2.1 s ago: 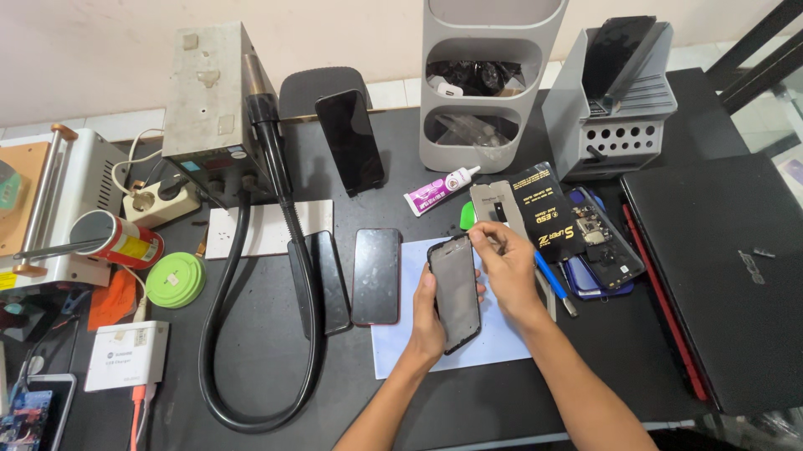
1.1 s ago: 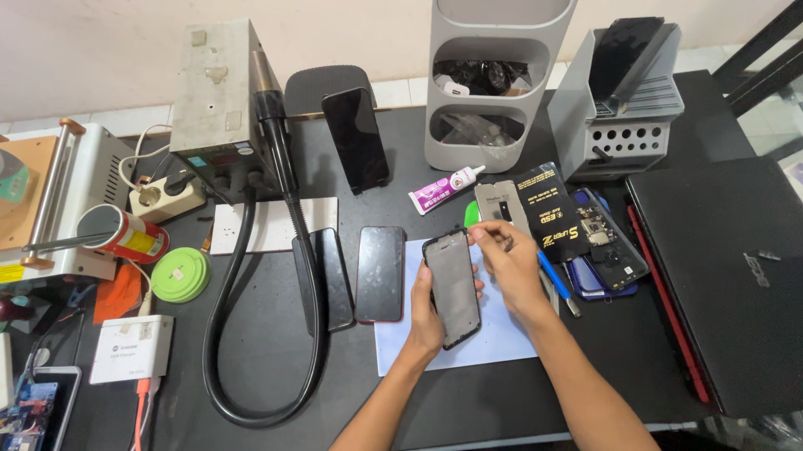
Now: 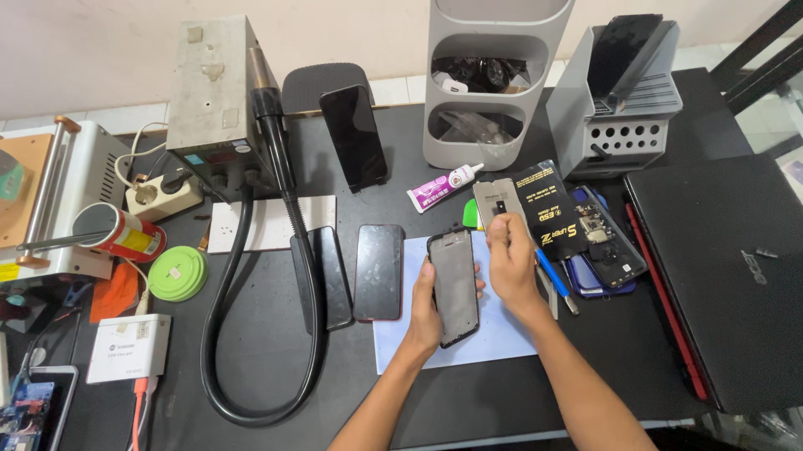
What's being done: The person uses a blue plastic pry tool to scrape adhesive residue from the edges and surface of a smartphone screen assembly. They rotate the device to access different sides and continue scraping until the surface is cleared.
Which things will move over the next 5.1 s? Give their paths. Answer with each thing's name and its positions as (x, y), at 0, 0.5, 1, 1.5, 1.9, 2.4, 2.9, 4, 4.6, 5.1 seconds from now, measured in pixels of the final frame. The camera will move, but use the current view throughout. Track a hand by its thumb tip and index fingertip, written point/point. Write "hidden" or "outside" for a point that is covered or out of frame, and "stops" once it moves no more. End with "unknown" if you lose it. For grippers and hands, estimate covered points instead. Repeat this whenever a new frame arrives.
phone frame with gray inner plate: (453, 287) (455, 289) (456, 289) (458, 289) (463, 293) (456, 291) (443, 284) (428, 276) (433, 278) (435, 278)
curved metal tweezers: hidden (493, 250) (494, 252) (497, 253) (498, 255) (502, 259) (515, 243) (479, 244) (468, 274) (465, 269)
left hand: (425, 264)/(460, 251) (435, 270)/(460, 248) (440, 273)/(465, 250) (438, 279)/(463, 253) (442, 287)/(464, 252) (429, 274)/(459, 253) (406, 263)/(459, 257) (389, 253)/(444, 254) (396, 255)/(445, 256) (402, 255)/(444, 247)
right hand: (493, 221)/(491, 229) (476, 234)/(481, 227) (478, 240)/(485, 232) (478, 240)/(482, 235) (481, 240)/(487, 238) (488, 249)/(494, 250) (493, 226)/(493, 238) (468, 251)/(465, 231) (467, 278)/(466, 266) (463, 268)/(458, 254)

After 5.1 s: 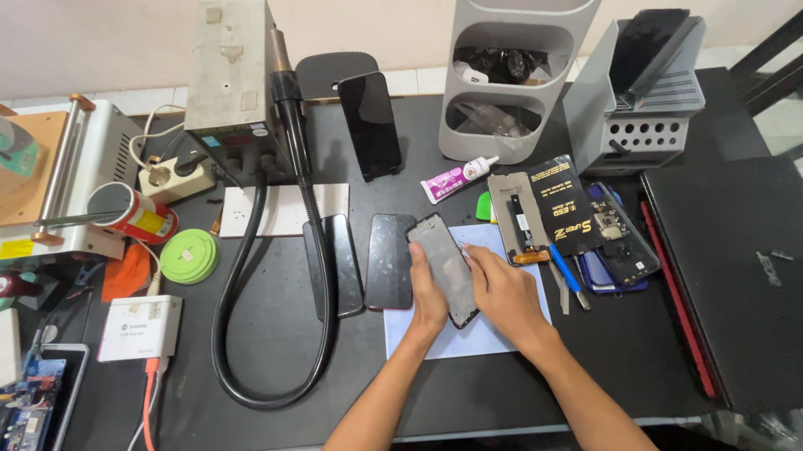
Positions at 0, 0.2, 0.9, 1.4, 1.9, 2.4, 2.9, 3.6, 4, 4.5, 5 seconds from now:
curved metal tweezers: (474, 262) (467, 242) (472, 250) (472, 251) (466, 253) (474, 264) (491, 299) (508, 290) (495, 265) (490, 275) (496, 276)
left hand: (412, 246)/(453, 240) (416, 248)/(453, 234) (411, 248)/(454, 239) (412, 247)/(455, 241) (414, 251)/(455, 243) (415, 248)/(457, 245) (414, 248)/(466, 255) (409, 244)/(461, 249) (395, 237)/(454, 244) stops
right hand: (472, 261)/(468, 247) (468, 240)/(467, 225) (463, 245)/(463, 230) (462, 245)/(462, 230) (459, 246)/(457, 233) (466, 254)/(462, 242) (486, 290)/(484, 277) (499, 293)/(504, 277) (476, 274)/(475, 270) stops

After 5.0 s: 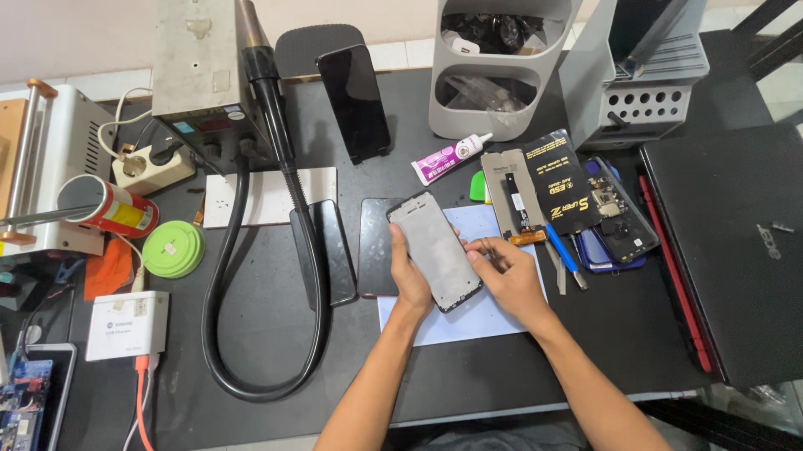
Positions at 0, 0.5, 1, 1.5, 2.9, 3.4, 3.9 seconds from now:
left hand: (388, 225)/(447, 227) (397, 228)/(446, 212) (396, 231)/(452, 239) (398, 232)/(449, 237) stops
right hand: (471, 257)/(467, 251) (473, 250)/(471, 243) stops

